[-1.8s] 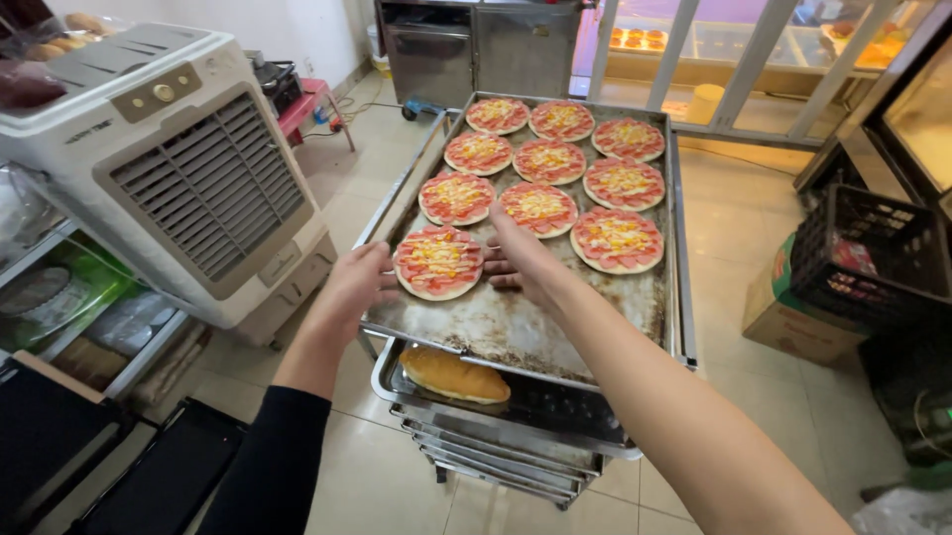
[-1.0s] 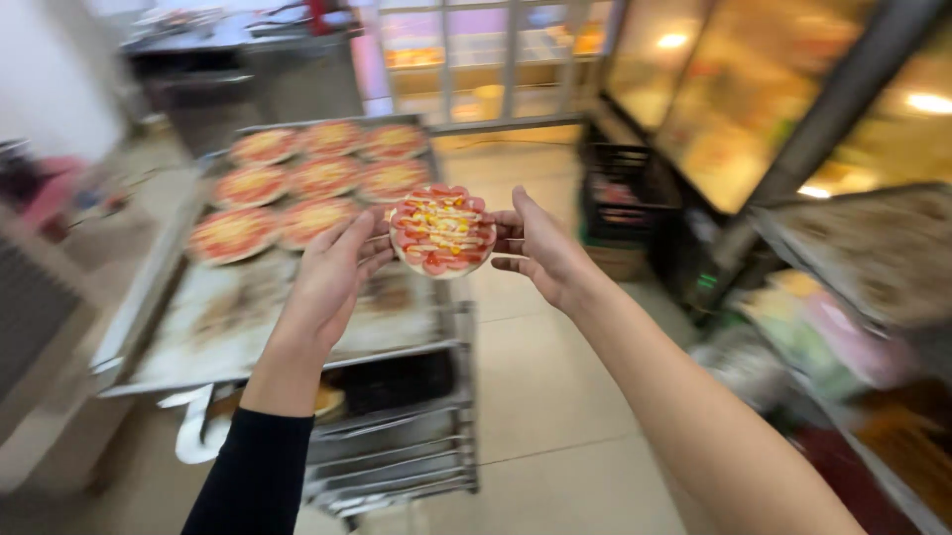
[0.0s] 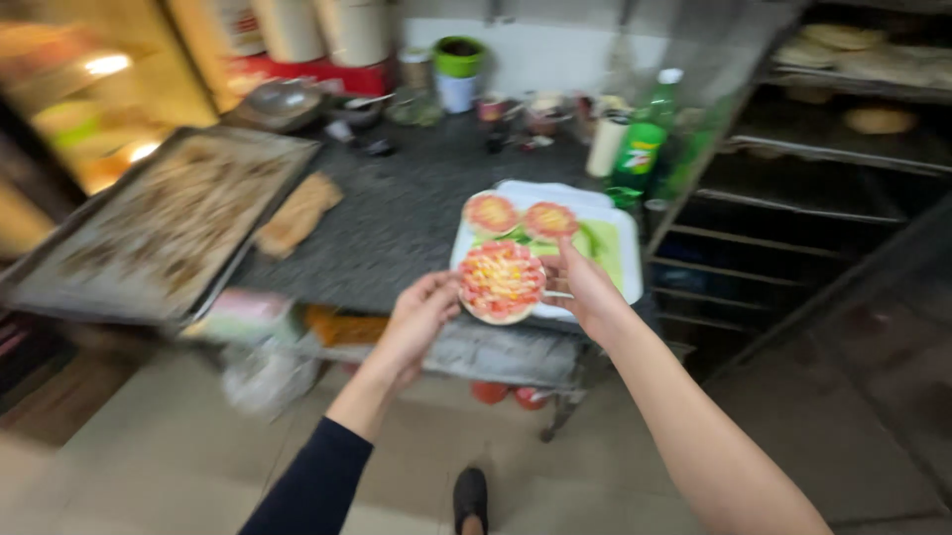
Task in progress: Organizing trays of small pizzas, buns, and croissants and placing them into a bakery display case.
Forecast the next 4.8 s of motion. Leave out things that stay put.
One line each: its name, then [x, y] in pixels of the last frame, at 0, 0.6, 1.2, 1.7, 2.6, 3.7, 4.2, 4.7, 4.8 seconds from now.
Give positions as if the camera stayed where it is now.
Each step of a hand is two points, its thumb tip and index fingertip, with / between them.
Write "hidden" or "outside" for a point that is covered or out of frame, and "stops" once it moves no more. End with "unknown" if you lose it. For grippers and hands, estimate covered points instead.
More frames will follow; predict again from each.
small ham and corn pizza: [500, 281] [584, 267] [592, 228] [592, 214] stops
left hand: [453, 285]/[465, 277] [561, 274]/[564, 272] [590, 237]/[582, 235] [589, 235]/[581, 232] outside unknown
right hand: [565, 235]/[532, 263] [629, 237]/[606, 257] [614, 199]/[604, 217] [610, 175]/[606, 193] outside outside outside outside outside

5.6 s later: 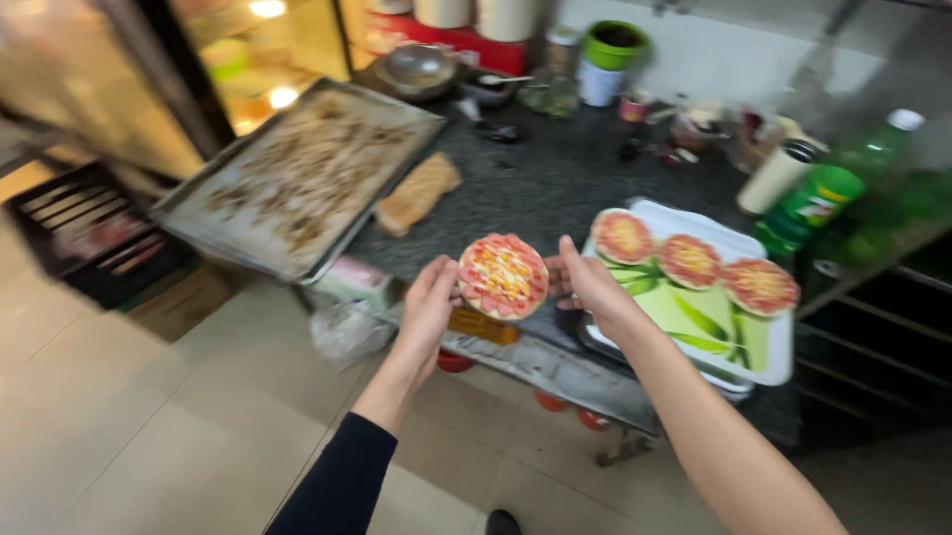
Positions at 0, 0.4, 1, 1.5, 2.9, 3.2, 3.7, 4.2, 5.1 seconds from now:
small ham and corn pizza: [503, 276] [586, 269] [590, 275] [465, 246] stops
small ham and corn pizza: outside outside outside outside outside outside hidden hidden [106, 379]
left hand: [451, 265]/[455, 257] [553, 248]/[547, 245] [561, 253]/[547, 251] [507, 238]/[501, 234] unknown
right hand: [565, 238]/[536, 268] [638, 255]/[612, 277] [636, 264]/[615, 282] [631, 229]/[610, 247] outside outside outside outside [189, 282]/[176, 335]

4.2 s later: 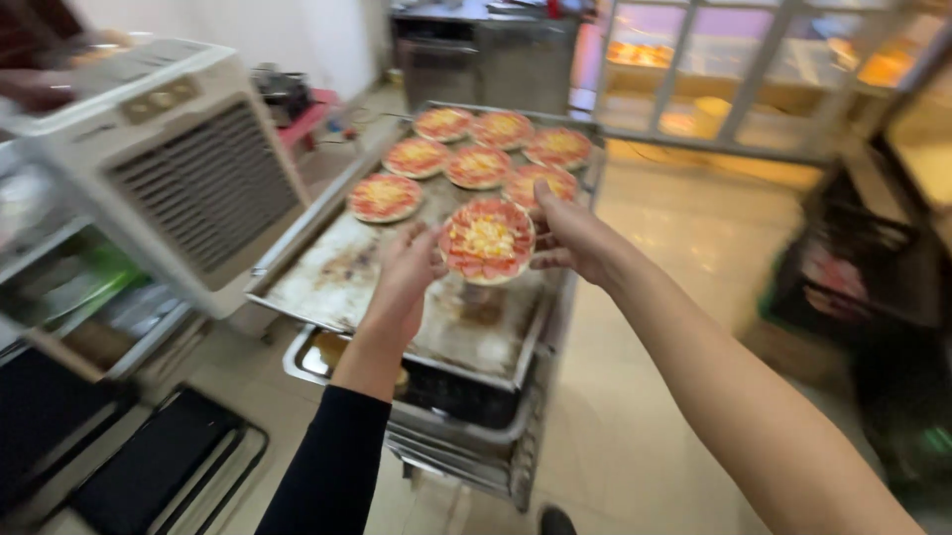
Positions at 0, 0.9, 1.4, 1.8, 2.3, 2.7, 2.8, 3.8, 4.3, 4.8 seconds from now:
small ham and corn pizza: [486, 241] outside outside outside outside outside stops
small ham and corn pizza: [384, 196] [384, 196] [384, 196] [384, 196] [384, 196] [384, 196] [384, 196] [384, 196] [384, 196] [389, 88]
left hand: [435, 229]/[432, 225] outside outside outside outside outside outside [357, 192]/[372, 181] [334, 144]/[341, 148] [382, 124]/[381, 141]
right hand: [542, 179]/[515, 229] outside outside outside outside outside outside [570, 209]/[545, 220] [458, 103]/[452, 131] [432, 88]/[431, 116]

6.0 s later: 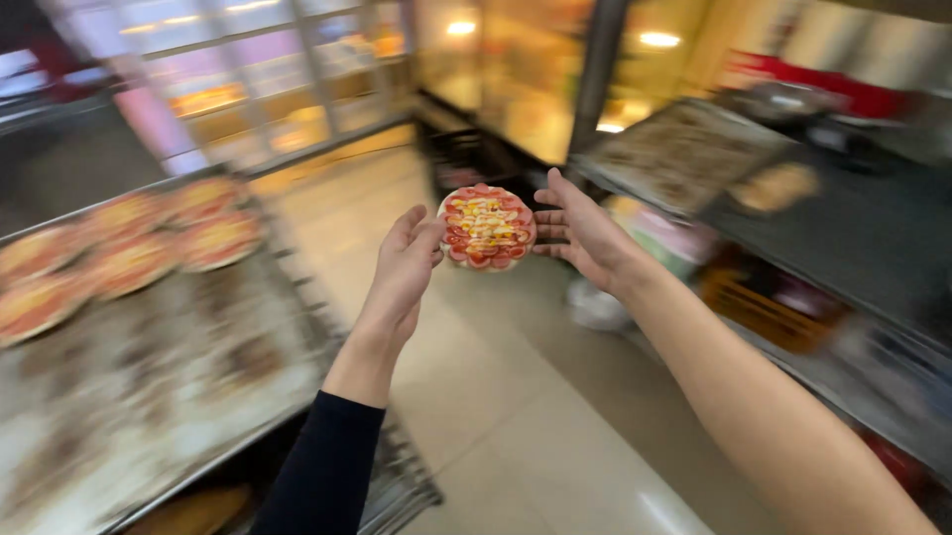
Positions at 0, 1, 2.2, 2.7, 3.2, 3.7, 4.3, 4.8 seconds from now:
small ham and corn pizza: outside outside outside outside outside outside [830, 32] [609, 20]
small ham and corn pizza: [949, 279] [949, 279] [949, 279] [882, 159] [876, 166] [876, 111] [687, 94] [503, 111]
small ham and corn pizza: outside outside outside [938, 182] [931, 191] [932, 132] [743, 99] [552, 100]
small ham and corn pizza: [485, 227] outside outside outside outside outside [795, 108] [614, 76]
white tray with green leaf print: outside outside outside [933, 176] [924, 182] [917, 126] [727, 91] [554, 78]
left hand: [438, 222]/[423, 207] outside/[951, 250] outside [892, 195]/[885, 202] [887, 203]/[876, 200] [872, 157]/[859, 153] [702, 131]/[680, 129] [547, 119]/[529, 121]
right hand: [556, 173]/[533, 198] outside outside outside outside outside [809, 72]/[783, 105] [608, 41]/[596, 73]

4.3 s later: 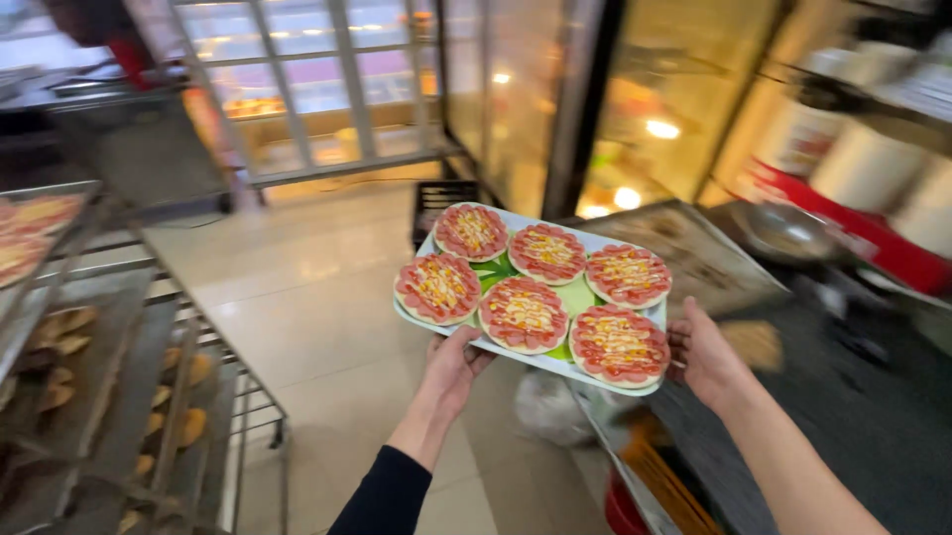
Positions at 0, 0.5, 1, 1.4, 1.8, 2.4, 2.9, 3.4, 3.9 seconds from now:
small ham and corn pizza: [628, 275] [430, 169] [381, 79] [375, 26] outside outside outside outside outside
small ham and corn pizza: [437, 287] [291, 180] [285, 66] [292, 5] outside outside outside outside outside
small ham and corn pizza: [522, 314] [360, 187] [331, 73] [327, 16] outside outside outside outside outside
small ham and corn pizza: [619, 346] [438, 216] [386, 104] [377, 48] [374, 19] outside outside outside outside
white tray with green leaf print: [533, 293] [366, 198] [333, 92] [334, 35] [337, 4] outside outside outside outside
white-framed glass cabinet door: [387, 74] [387, 74] [387, 74] [387, 74] [387, 74] [387, 74] [387, 74] [387, 74] [415, 57]
left hand: [473, 332]/[468, 316] [329, 254]/[324, 248] [305, 150]/[303, 148] [314, 84]/[311, 82] [321, 54]/[320, 52] [361, 17]/[358, 15] [366, 10]/[362, 12] [400, 32]/[403, 40] [413, 34]/[417, 43]
right hand: [690, 301]/[653, 328] [480, 182]/[463, 211] [423, 98]/[412, 121] [422, 55]/[406, 73] [423, 29]/[409, 46] outside/[440, 13] outside/[434, 6] [452, 67]/[454, 71] [463, 62]/[460, 66]

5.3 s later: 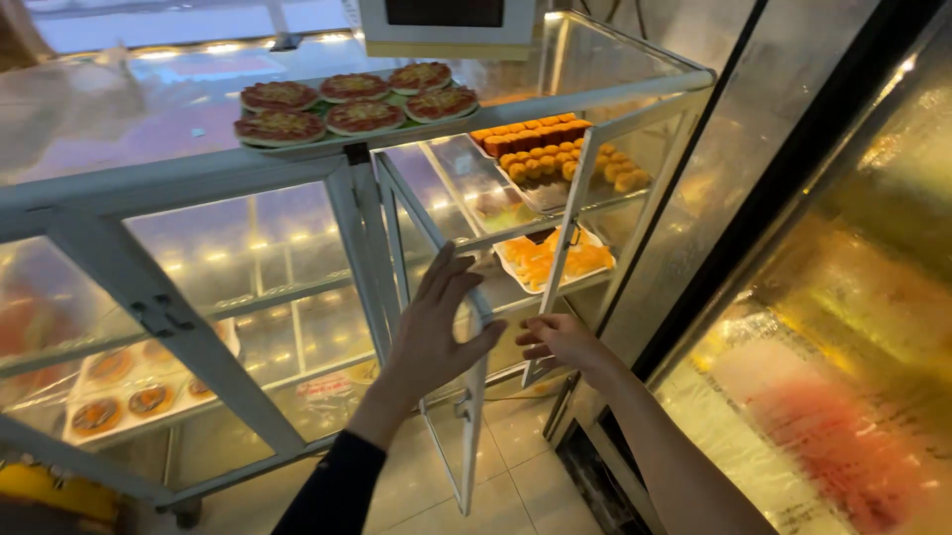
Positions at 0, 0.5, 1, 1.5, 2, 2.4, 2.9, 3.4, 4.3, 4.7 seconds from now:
small ham and corn pizza: [419, 77] [419, 77] [419, 77] [419, 77] [419, 77] [277, 187] [445, 233] [602, 351] [557, 318] [540, 268]
small ham and corn pizza: [280, 128] [280, 128] [280, 128] [280, 128] [280, 128] [5, 301] [108, 325] [336, 320] [448, 261] [442, 254]
small ham and corn pizza: [364, 116] [364, 116] [364, 116] [364, 116] [364, 116] [172, 263] [283, 315] [430, 372] [475, 302] [476, 278]
small ham and corn pizza: [442, 104] [442, 104] [442, 104] [442, 104] [442, 104] [306, 227] [441, 312] [541, 443] [510, 356] [519, 308]
white tray with green leaf print: [359, 107] [359, 107] [359, 107] [359, 107] [196, 222] [166, 243] [300, 289] [465, 360] [497, 296] [486, 267]
white-framed glass cabinet door: [434, 320] [227, 396] [28, 507] stops
white-framed glass cabinet door: [613, 230] [520, 256] [520, 256] [554, 239] [579, 296] stops
left hand: [503, 325]/[478, 279] [163, 359]/[106, 332] [240, 330]/[215, 310] [246, 335]/[219, 315] [228, 258]/[250, 265] [190, 267]/[198, 263] [220, 328]/[248, 327] [362, 362]/[381, 357] [439, 320]/[442, 323] [440, 310]/[445, 307]
right hand: [534, 322]/[527, 326] [412, 291]/[401, 288] [396, 271]/[387, 263] [485, 243]/[519, 217] [474, 267]/[486, 253] [443, 276]/[426, 270] [520, 279]/[483, 270] [643, 371]/[599, 354] [573, 341]/[552, 333] [559, 307]/[533, 309]

